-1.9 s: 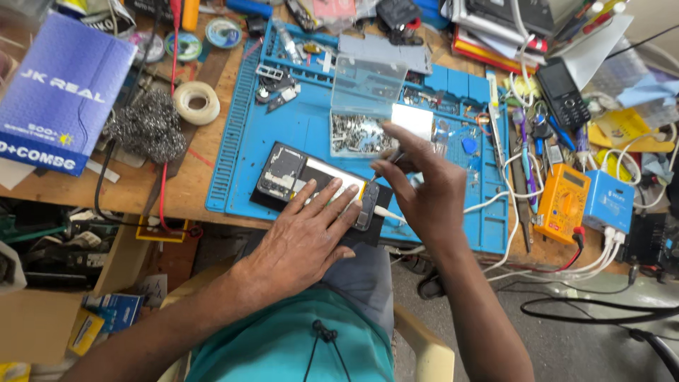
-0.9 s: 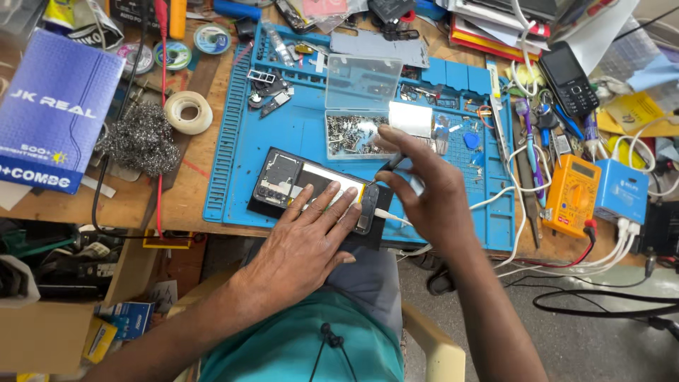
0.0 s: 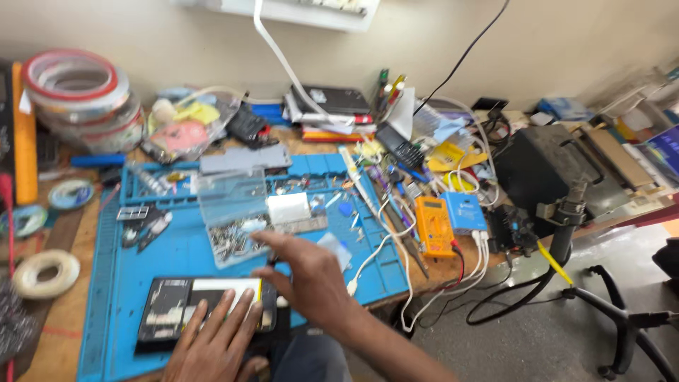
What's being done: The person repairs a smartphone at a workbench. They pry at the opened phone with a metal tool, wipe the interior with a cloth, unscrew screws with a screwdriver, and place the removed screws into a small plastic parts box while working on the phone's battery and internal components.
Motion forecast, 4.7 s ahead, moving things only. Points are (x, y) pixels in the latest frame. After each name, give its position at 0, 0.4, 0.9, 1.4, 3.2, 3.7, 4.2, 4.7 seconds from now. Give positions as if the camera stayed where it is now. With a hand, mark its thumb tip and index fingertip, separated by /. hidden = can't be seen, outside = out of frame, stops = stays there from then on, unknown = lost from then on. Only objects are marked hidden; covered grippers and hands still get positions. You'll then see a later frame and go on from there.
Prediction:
black and silver precision screwdriver: (272, 258) (268, 258) (281, 255) (329, 204) (339, 219) stops
white paper sheet with light blue cloth: (419, 117) (419, 117) (419, 117) (419, 117) (497, 84) (436, 110) hidden hidden
left hand: (266, 361)/(256, 304) (266, 361)/(252, 304) (271, 358)/(256, 298) (226, 289)/(233, 254) unknown
right hand: (259, 272)/(254, 230) (263, 274)/(259, 235) (268, 270)/(273, 228) (321, 215)/(325, 184) (489, 78)/(508, 52) (395, 132)/(396, 129) unknown

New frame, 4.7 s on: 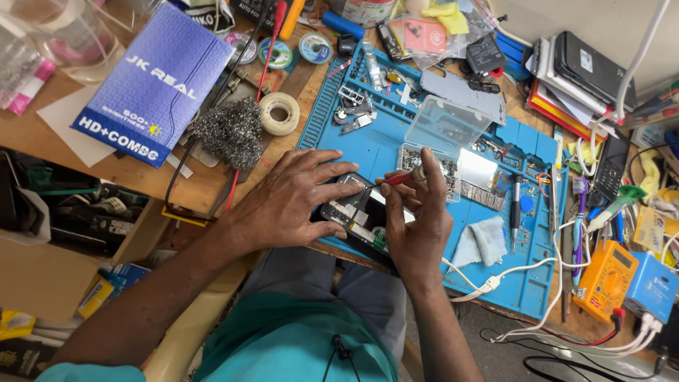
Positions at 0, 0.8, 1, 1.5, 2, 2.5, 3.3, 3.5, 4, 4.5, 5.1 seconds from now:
red-handled screwdriver: (395, 180) (386, 177) (384, 175) (390, 165) (389, 154) (385, 164) (386, 166) (408, 164) (574, 258) (557, 318) (480, 195)
left hand: (339, 236)/(362, 187) (345, 234)/(362, 185) (345, 234)/(361, 186) (383, 175)/(396, 131) (389, 180)/(405, 137) (381, 182)/(402, 151) (357, 167)/(363, 158) (357, 174)/(360, 166) (342, 175)/(351, 170) (366, 164)/(370, 155) (407, 159)/(405, 145)
right hand: (392, 190)/(433, 156) (382, 181)/(403, 148) (387, 179)/(402, 138) (387, 168)/(390, 126) (379, 165)/(388, 127) (377, 172)/(382, 127) (380, 169)/(397, 127) (397, 164)/(430, 121) (541, 247)/(624, 244) (529, 309)/(595, 308) (472, 199)/(491, 173)

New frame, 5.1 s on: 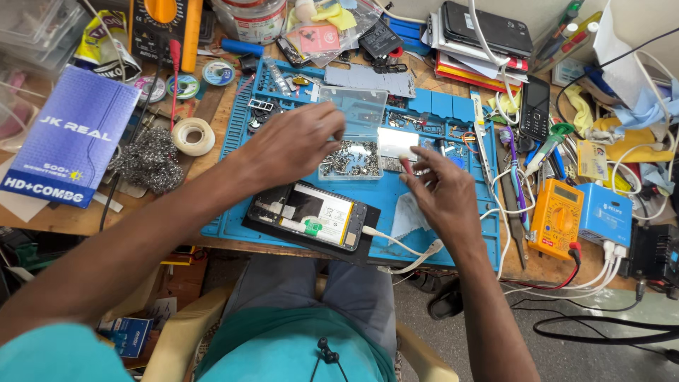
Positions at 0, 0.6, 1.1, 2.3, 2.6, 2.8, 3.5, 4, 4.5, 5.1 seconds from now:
black and silver precision screwdriver: (443, 152) (465, 162) (437, 164) (437, 164) (437, 164) (437, 164) (445, 169) (503, 173) (454, 149) (426, 127)
left hand: (336, 151)/(330, 138) (275, 216)/(263, 194) (275, 222)/(261, 196) (250, 223)/(234, 204) (257, 216)/(243, 194) (262, 215)/(248, 192) (269, 213)/(253, 191) (270, 216)/(258, 190) (276, 219)/(259, 194) (275, 224)/(259, 199)
right hand: (413, 174)/(423, 145) (462, 160)/(472, 131) (445, 173)/(455, 153) (535, 201)/(532, 189) (491, 205)/(493, 193) (429, 197)/(433, 186) (446, 185)/(455, 160) (508, 173)/(519, 157) (443, 161)/(464, 143) (413, 146)/(423, 134)

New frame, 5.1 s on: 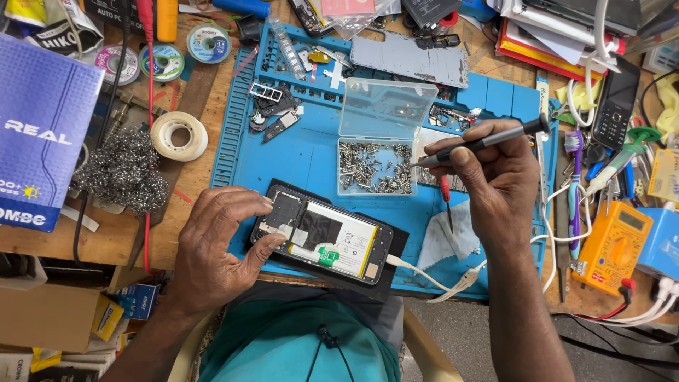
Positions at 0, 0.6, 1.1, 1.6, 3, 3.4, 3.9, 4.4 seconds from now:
black and silver precision screwdriver: (483, 142) (458, 154) (476, 150) (465, 152) (426, 150) (451, 135) (446, 135) (437, 142)
left hand: (282, 236)/(263, 209) (287, 239)/(273, 204) (371, 219)/(356, 155) (371, 222)/(365, 161) (365, 204)/(354, 153) (367, 173)/(366, 153) (377, 171)/(366, 166) (373, 171)/(359, 165)
right hand: (456, 152)/(470, 136) (445, 156)/(455, 144) (456, 153)/(466, 140) (443, 154)/(454, 142) (411, 156)/(416, 143) (447, 137)/(448, 123) (448, 134)/(447, 120) (434, 144)/(441, 129)

